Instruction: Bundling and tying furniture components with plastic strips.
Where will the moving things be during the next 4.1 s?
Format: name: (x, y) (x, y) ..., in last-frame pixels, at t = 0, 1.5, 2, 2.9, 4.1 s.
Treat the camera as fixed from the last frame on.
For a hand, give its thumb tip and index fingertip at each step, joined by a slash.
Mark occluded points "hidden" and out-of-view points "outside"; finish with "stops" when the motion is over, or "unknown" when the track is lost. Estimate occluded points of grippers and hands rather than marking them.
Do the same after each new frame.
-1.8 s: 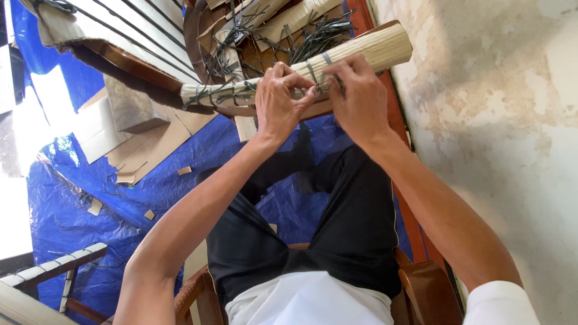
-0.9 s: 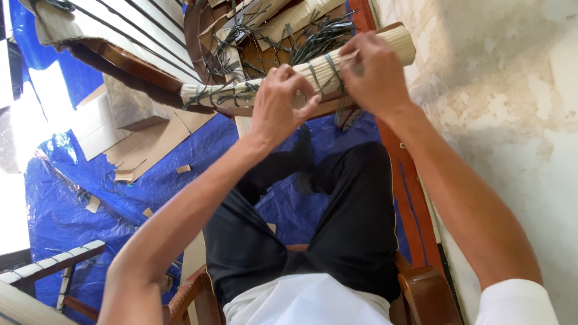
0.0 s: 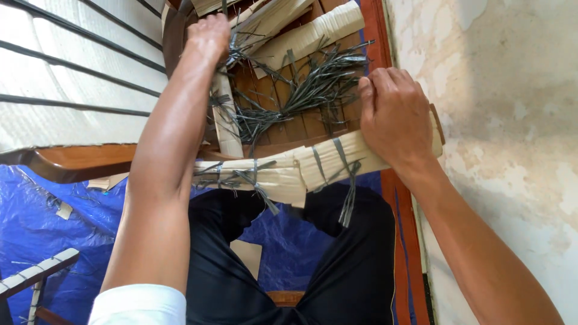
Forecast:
small bunch of dark plastic strips: (233, 52) (314, 77) (322, 89) (298, 82) hidden
dark plastic strip: hidden (349, 67) (360, 81) (376, 80) (439, 55)
left hand: (219, 43)/(217, 22) (322, 85)/(327, 79) (321, 93)/(331, 87) (286, 81)/(295, 70) (218, 63)/(190, 71)
right hand: (364, 80)/(369, 90) (370, 91)/(380, 82) (367, 95)/(380, 81) (405, 79)/(402, 79) (464, 65)/(453, 72)

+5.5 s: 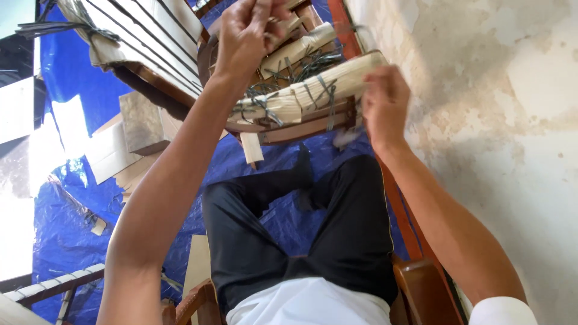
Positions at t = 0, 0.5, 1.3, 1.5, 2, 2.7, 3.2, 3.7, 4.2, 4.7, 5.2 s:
dark plastic strip: (354, 30) (331, 131) (344, 101) (343, 95) (349, 90) (357, 74) (366, 74) (361, 67) (355, 74) (352, 75) (341, 78)
left hand: outside/(284, 7) (315, 67)/(309, 70) (333, 57)/(334, 54) (333, 49)/(335, 49) (345, 42)/(344, 42) (331, 50)/(327, 53) (349, 43)/(352, 43) (375, 59)/(374, 55) (350, 68)/(341, 75) (355, 66)/(337, 81) (340, 49)/(340, 60)
right hand: (374, 72)/(369, 80) (336, 143)/(332, 149) (341, 114)/(330, 117) (357, 110)/(353, 108) (359, 94)/(357, 88) (355, 54)/(354, 49) (368, 66)/(364, 66) (354, 75)/(354, 72) (353, 80)/(352, 78) (354, 83)/(357, 76) (352, 101)/(350, 95)

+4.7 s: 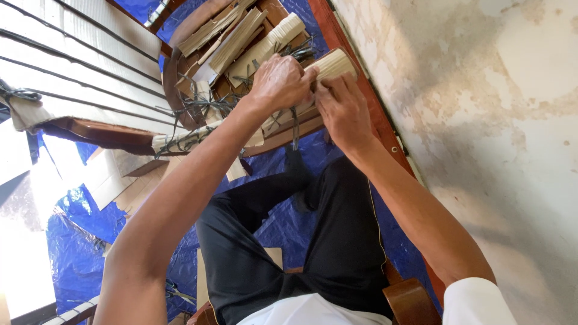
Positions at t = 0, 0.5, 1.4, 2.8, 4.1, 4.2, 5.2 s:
small bunch of dark plastic strips: (202, 105) (202, 105) (202, 105) (202, 105) (202, 105) (202, 105) (213, 100)
dark plastic strip: (313, 86) (302, 92) (311, 97) (312, 85) (300, 91) (301, 92) (300, 77)
left hand: (317, 73)/(302, 91) (297, 55)/(301, 67) (319, 91)/(314, 90) (304, 98)/(301, 94) (298, 110)/(294, 108) (298, 112)/(294, 111) (222, 84)/(225, 79)
right hand: (315, 97)/(317, 90) (314, 120)/(310, 115) (312, 92)/(312, 99) (309, 101)/(310, 93) (312, 86)/(317, 86) (314, 79)/(321, 83) (289, 38)/(303, 50)

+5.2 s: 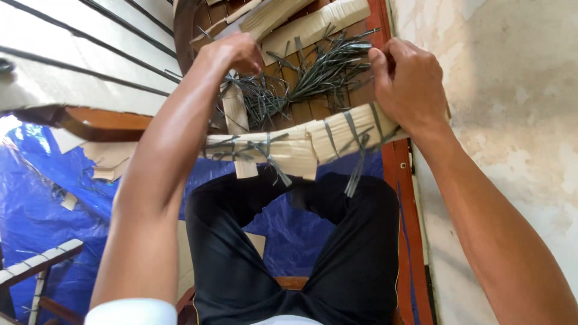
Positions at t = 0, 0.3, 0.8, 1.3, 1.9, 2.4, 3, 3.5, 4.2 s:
small bunch of dark plastic strips: (242, 81) (255, 86) (277, 62) (319, 43) (337, 49) (340, 51) (342, 47) (325, 70) (282, 60)
dark plastic strip: hidden hidden hidden hidden hidden hidden hidden (366, 57) (363, 17)
left hand: (255, 59)/(259, 53) (272, 54)/(276, 45) (274, 62)/(277, 45) (312, 48)/(325, 15) (325, 53)/(344, 21) (326, 57)/(347, 24) (331, 56)/(346, 18) (323, 97)/(329, 91) (269, 75)/(271, 51)
right hand: (374, 52)/(381, 69) (365, 55)/(377, 69) (370, 52)/(376, 64) (363, 56)/(374, 50) (372, 58)/(380, 58) (366, 66)/(368, 59) (368, 64)/(364, 62) (375, 52)/(376, 50) (401, 29)/(406, 37)

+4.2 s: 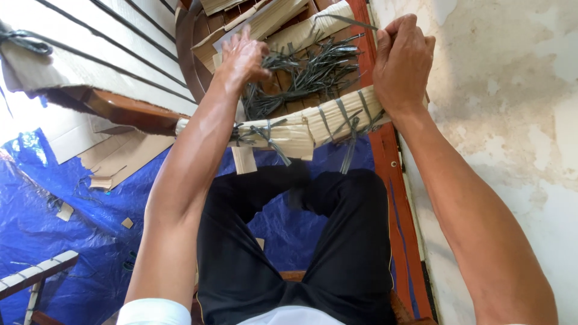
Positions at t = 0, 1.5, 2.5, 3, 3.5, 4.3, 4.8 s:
small bunch of dark plastic strips: (275, 65) (292, 60) stops
dark plastic strip: (350, 21) (370, 239) (397, 128) (392, 137) (405, 124) (417, 128) (425, 130)
left hand: (264, 78)/(266, 57) (359, 234)/(361, 235) (415, 77)/(396, 85) (400, 90)/(398, 90) (416, 67)/(412, 69) (443, 147)/(446, 146) (440, 105)/(416, 110)
right hand: (383, 31)/(389, 38) (423, 195)/(406, 192) (411, 119)/(401, 121) (405, 124)/(399, 132) (411, 159)/(411, 154) (434, 128)/(438, 116) (429, 135)/(434, 129)

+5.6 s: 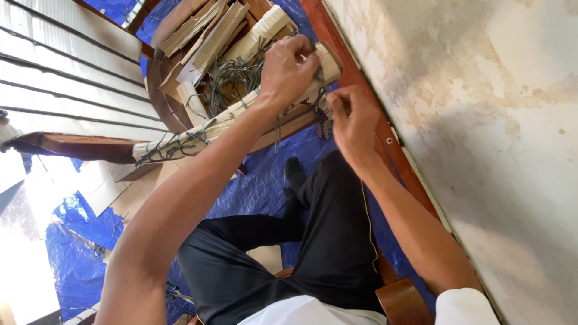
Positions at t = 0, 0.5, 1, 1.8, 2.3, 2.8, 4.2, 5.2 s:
small bunch of dark plastic strips: (229, 76) (229, 76) (229, 76) (229, 76) (229, 76) (229, 76) (229, 76) (216, 58)
dark plastic strip: (321, 81) (319, 91) (324, 80) (324, 84) (321, 79) (326, 81) hidden (305, 68)
left hand: (316, 57)/(312, 61) (311, 48)/(311, 48) (329, 77)/(324, 71) (326, 76)/(315, 69) (315, 75)/(329, 63) (321, 78)/(323, 55) (190, 83)/(187, 74) (210, 69)/(209, 65)
right hand: (328, 96)/(332, 98) (334, 107)/(335, 110) (333, 80)/(330, 75) (323, 76)/(326, 77) (325, 81)/(323, 81) (328, 85)/(330, 72) (273, 35)/(276, 38) (235, 46)/(247, 50)

